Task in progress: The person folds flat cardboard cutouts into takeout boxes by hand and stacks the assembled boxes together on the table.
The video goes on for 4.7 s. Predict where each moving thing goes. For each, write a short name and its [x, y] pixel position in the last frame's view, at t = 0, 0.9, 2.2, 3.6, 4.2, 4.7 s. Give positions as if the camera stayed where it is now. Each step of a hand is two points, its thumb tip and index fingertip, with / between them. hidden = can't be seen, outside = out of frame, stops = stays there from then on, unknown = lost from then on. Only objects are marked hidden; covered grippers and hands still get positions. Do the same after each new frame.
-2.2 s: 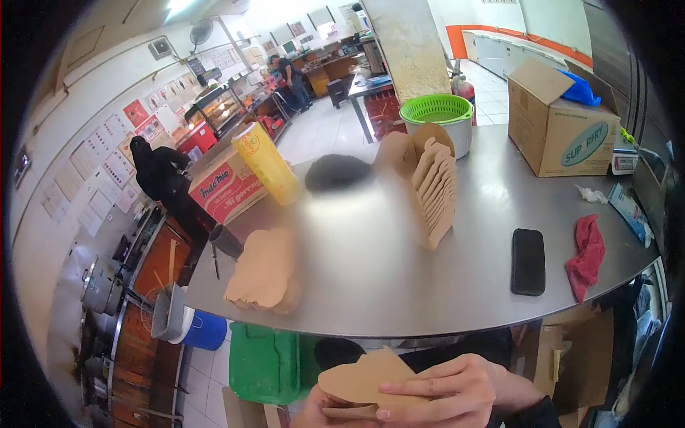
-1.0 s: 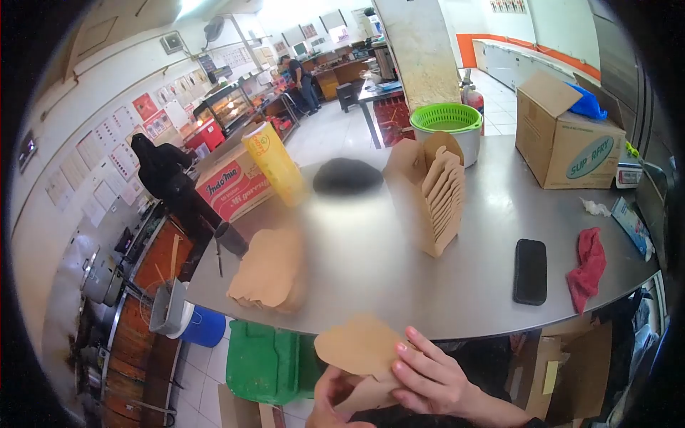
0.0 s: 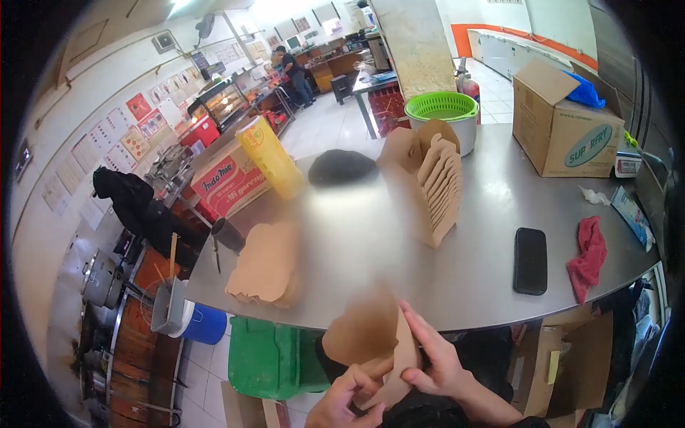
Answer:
brown cardboard takeout box: [375, 345] [377, 322] [376, 324] [389, 380] [370, 378] [386, 396]
left hand: [390, 396]/[384, 375] [375, 376]/[387, 365] [372, 358]/[360, 341] [388, 403]/[388, 377] [363, 384]/[356, 363] [378, 389]/[381, 375]
right hand: [391, 377]/[409, 311] [392, 374]/[394, 332] [402, 367]/[417, 369] [398, 371]/[393, 333] [403, 368]/[395, 352] [408, 380]/[401, 374]

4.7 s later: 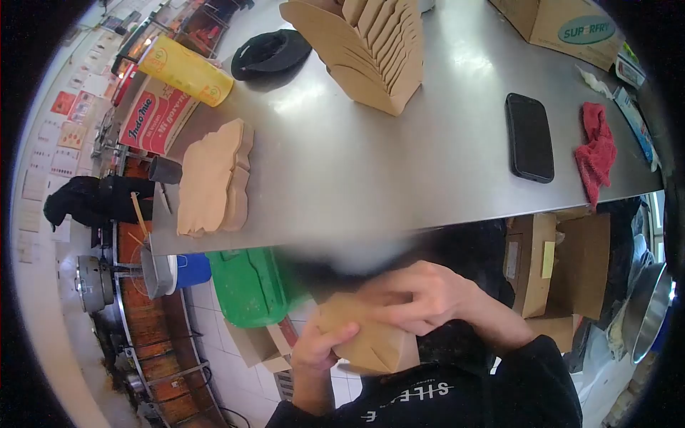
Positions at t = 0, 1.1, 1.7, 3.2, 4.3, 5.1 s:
brown cardboard takeout box: [364, 336] [344, 332] [330, 334] [383, 318] outside [280, 3]
left hand: [352, 327]/[355, 302] [359, 336]/[362, 303] [331, 323]/[326, 319] [316, 318]/[361, 240] [337, 135]/[255, 24] [328, 138]/[220, 19]
right hand: [388, 312]/[376, 309] [361, 325]/[362, 324] [362, 313]/[348, 315] [433, 372]/[406, 322] outside outside

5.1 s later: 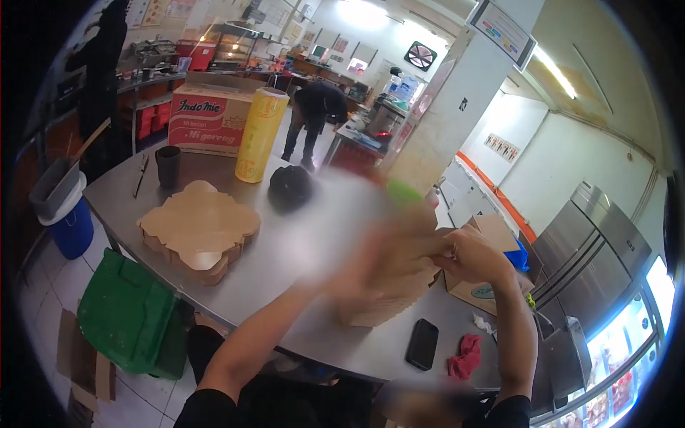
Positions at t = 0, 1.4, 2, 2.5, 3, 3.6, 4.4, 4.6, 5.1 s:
brown cardboard takeout box: [412, 246] [431, 251] [410, 296] [429, 298] [440, 303] [425, 312] [434, 273] [447, 278] [453, 272]
stack of nested cardboard takeout boxes: [387, 291] [406, 288] [397, 304] [393, 321] [402, 328] [404, 333] [407, 308] [417, 310] [429, 310]
left hand: [392, 300]/[392, 222] [393, 327]/[383, 248] [395, 331]/[363, 274] [386, 293]/[411, 259] [391, 292]/[392, 286] [403, 328]/[390, 288] [391, 357]/[374, 287] [368, 340]/[340, 277] [179, 346]/[161, 304]
right hand: [438, 261]/[429, 252] [440, 258]/[422, 256] [443, 312]/[431, 299] [431, 349]/[434, 338] [447, 326]/[424, 326] [419, 318]/[421, 328] [445, 326]/[443, 311] [449, 318]/[444, 309] [446, 311]/[445, 304]

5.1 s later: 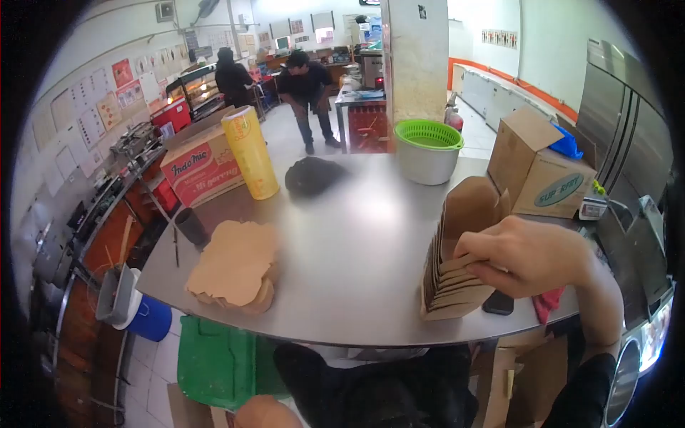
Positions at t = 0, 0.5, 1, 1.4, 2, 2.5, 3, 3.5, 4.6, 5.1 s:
brown cardboard takeout box: [471, 214] [489, 202] [497, 202] [477, 206] [469, 208] [470, 209] [483, 211] [479, 226] [443, 239] [441, 230]
stack of nested cardboard takeout boxes: [458, 273] [477, 288] [481, 286] [467, 280] [452, 270] [466, 263] [479, 255] [470, 258] [437, 275] [440, 265]
left hand: [212, 388]/[198, 358] [236, 369]/[224, 344] [243, 367]/[239, 348] [294, 325]/[290, 312] [368, 293]/[339, 268] [490, 293]/[425, 250] [496, 293]/[450, 244] [495, 280]/[440, 242] [415, 270]/[400, 231] [414, 248]/[389, 205]
right hand: [476, 271]/[475, 261] [476, 265]/[475, 254] [480, 268]/[480, 253] [467, 272]/[467, 256] [463, 266]/[460, 245] [469, 252]/[485, 242] [504, 238]/[512, 236] [486, 254]/[500, 251] [450, 266]/[464, 207] [451, 265]/[464, 209]

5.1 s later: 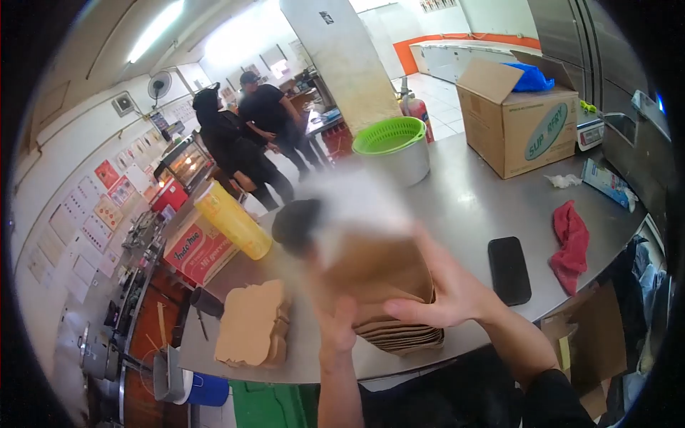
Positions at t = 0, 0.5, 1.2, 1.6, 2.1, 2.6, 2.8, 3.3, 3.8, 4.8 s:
brown cardboard takeout box: [375, 267] [374, 259] [379, 232] [384, 201] stops
stack of nested cardboard takeout boxes: [387, 305] [382, 298] [389, 270] [396, 241] stops
flat brown cardboard box cutout: [249, 322] [249, 322] [249, 322] [249, 322] [248, 322] [175, 283] [235, 228] [284, 211] [284, 228] [258, 219]
left hand: [344, 299]/[327, 251] [320, 327]/[337, 274] [359, 291]/[342, 267] [277, 338]/[258, 330] [266, 344]/[262, 345] [158, 322]/[147, 313] [157, 283]/[138, 264] [226, 272]/[223, 245] [234, 262]/[213, 237] [173, 293]/[188, 225]
right hand: [385, 311]/[393, 235] [402, 334]/[417, 226] [392, 293]/[412, 209] [411, 321]/[444, 278] [397, 344]/[402, 340] [342, 349]/[336, 340] [250, 298]/[232, 262] [229, 251]/[218, 201] [248, 253]/[238, 229] [251, 270]/[257, 259]

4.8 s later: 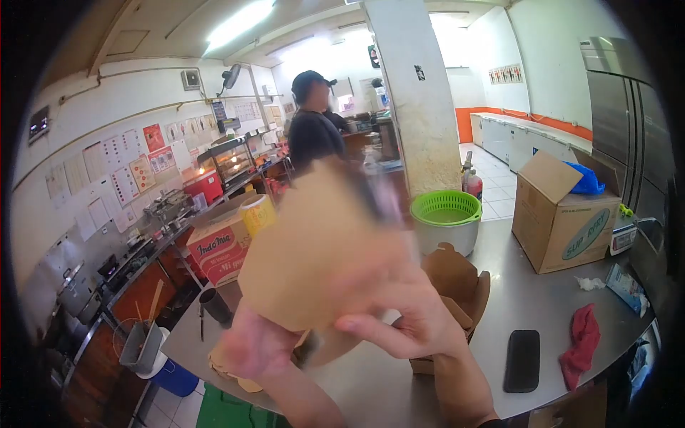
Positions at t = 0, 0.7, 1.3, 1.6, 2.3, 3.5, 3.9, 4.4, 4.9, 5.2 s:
flat brown cardboard box cutout: [316, 257] [260, 239] [280, 257] [296, 263] [278, 293] [362, 301] [360, 295] [358, 290] [292, 266] [257, 240]
left hand: [248, 329]/[276, 256] [256, 330]/[223, 279] [346, 314]/[314, 261] [352, 308]/[336, 262] [326, 348]/[324, 321] [336, 356]/[347, 300] [372, 316]/[361, 282] [353, 312]/[343, 283] [325, 308]/[318, 285] [316, 306]/[313, 287]
right hand: [341, 327]/[352, 319] [323, 312]/[342, 310] [340, 285]/[381, 271] [349, 263]/[378, 238] [355, 326]/[344, 299] [380, 397]/[382, 372] [375, 345]/[385, 330] [362, 325]/[357, 315] [325, 306]/[332, 286] [311, 305]/[304, 275]

